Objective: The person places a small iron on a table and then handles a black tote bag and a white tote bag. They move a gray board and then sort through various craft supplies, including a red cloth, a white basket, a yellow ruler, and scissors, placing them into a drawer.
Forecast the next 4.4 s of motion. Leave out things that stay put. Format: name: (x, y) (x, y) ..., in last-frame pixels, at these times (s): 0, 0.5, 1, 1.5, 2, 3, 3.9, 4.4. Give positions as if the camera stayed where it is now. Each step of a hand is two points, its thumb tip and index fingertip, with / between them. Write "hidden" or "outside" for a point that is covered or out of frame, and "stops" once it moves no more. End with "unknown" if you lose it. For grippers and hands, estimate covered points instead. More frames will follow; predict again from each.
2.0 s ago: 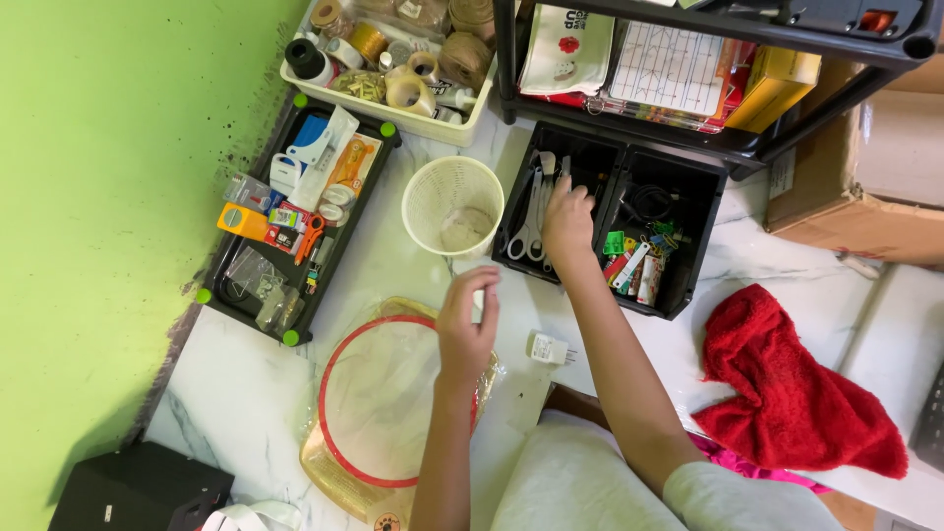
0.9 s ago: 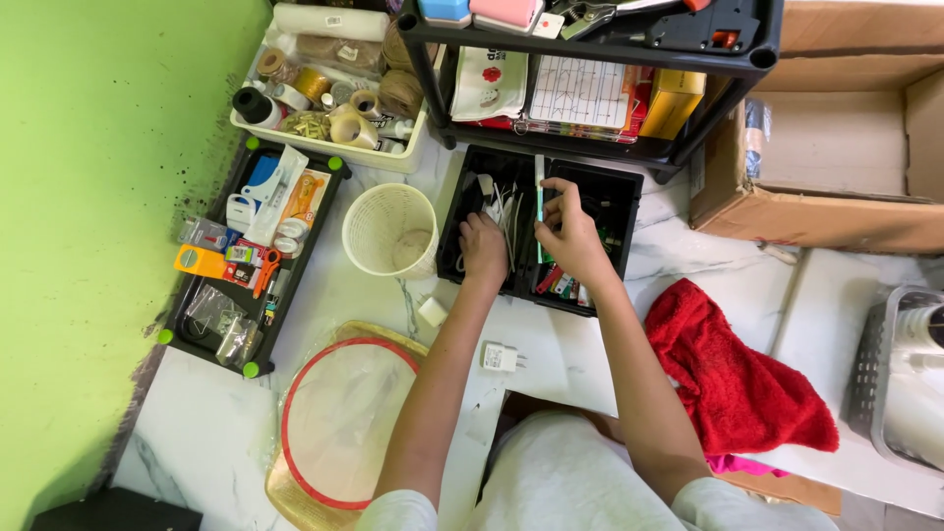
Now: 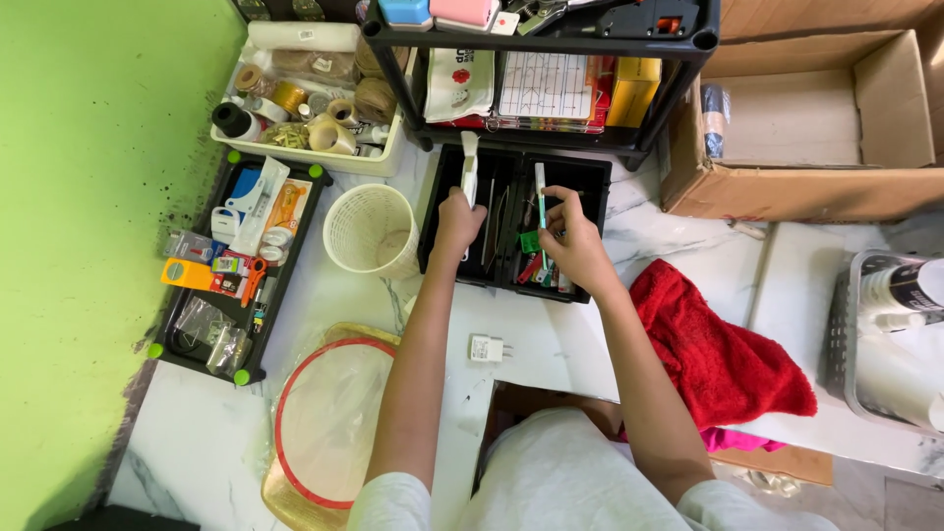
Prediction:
teal craft knife with white cap: (541, 211) (541, 220) (546, 229) (688, 287) outside outside hidden hidden
bunch of white craft tools and scissors: (469, 180) (490, 197) (477, 202) outside hidden hidden outside outside
left hand: (478, 204)/(464, 198) (479, 221)/(473, 203) (481, 199)/(478, 207) (639, 264)/(645, 257) outside outside outside outside
right hand: (542, 234)/(547, 193) (541, 242)/(546, 201) (547, 252)/(553, 209) (685, 299)/(701, 262) outside outside outside outside

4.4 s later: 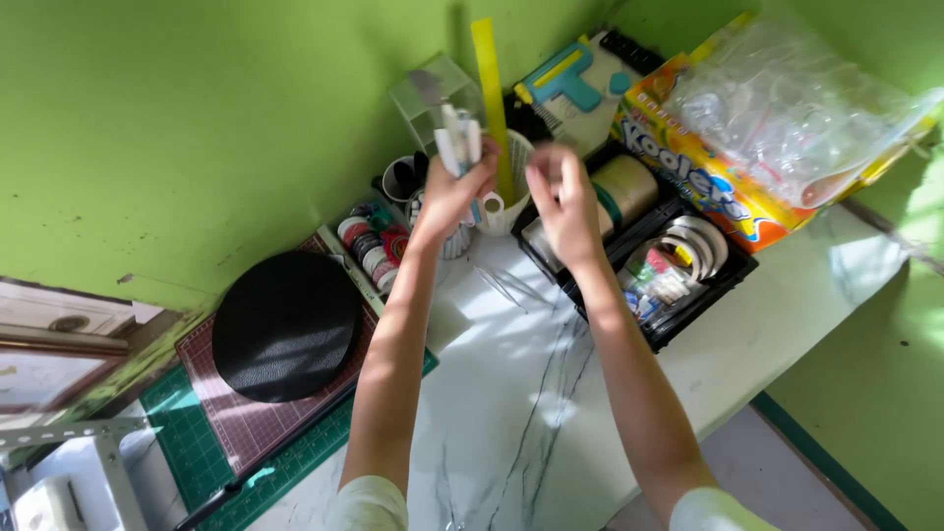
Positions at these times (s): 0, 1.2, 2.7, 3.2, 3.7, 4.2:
bunch of white craft tools and scissors: (463, 155) (460, 140) (489, 206) (480, 218) (479, 215) (480, 207)
white pen-shaped craft tool: hidden hidden (497, 175) (505, 140) (512, 121) hidden
left hand: (500, 165)/(502, 159) (492, 128)/(497, 120) (505, 185)/(518, 185) (487, 191)/(503, 180) (478, 187)/(488, 171) (478, 178)/(487, 164)
right hand: (522, 179)/(529, 159) (519, 133)/(529, 112) (485, 176)/(495, 190) (479, 124)/(486, 140) (519, 130)/(512, 128) (526, 129)/(526, 131)

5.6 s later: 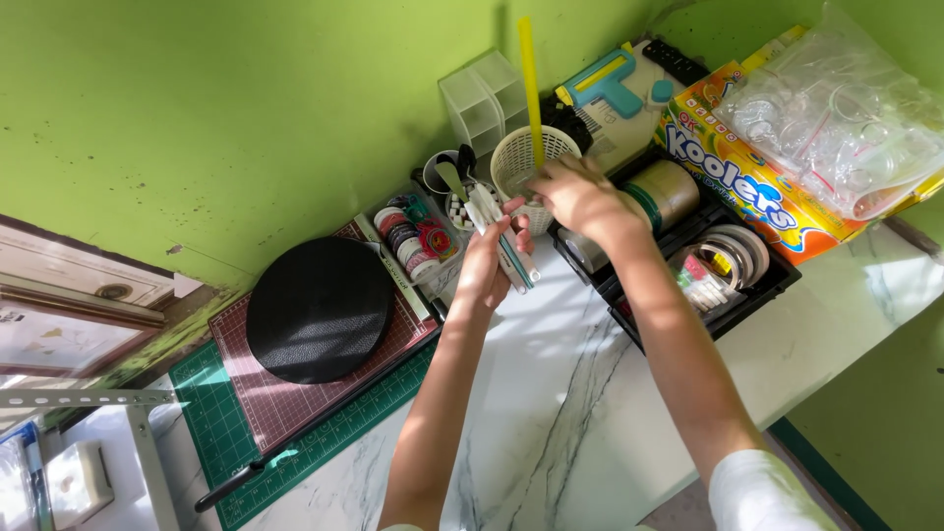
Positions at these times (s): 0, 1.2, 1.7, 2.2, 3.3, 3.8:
teal craft knife with white cap: (512, 258) (522, 249) (535, 232) (590, 159) hidden hidden
bunch of white craft tools and scissors: (491, 226) (504, 230) (521, 234) (502, 226) (559, 172) (598, 170)
white-handled craft tool: hidden (608, 166) (592, 192) (577, 217) (577, 217) hidden
left hand: (502, 216)/(518, 201) (504, 201)/(517, 197) (528, 197)/(547, 181) (509, 192)/(513, 174) (527, 170)/(528, 156) (545, 230)/(571, 225)
right hand: (539, 200)/(526, 188) (606, 155)/(610, 141) (569, 197)/(569, 181) (622, 169)/(616, 154) (603, 192)/(605, 171) (596, 136)/(603, 134)

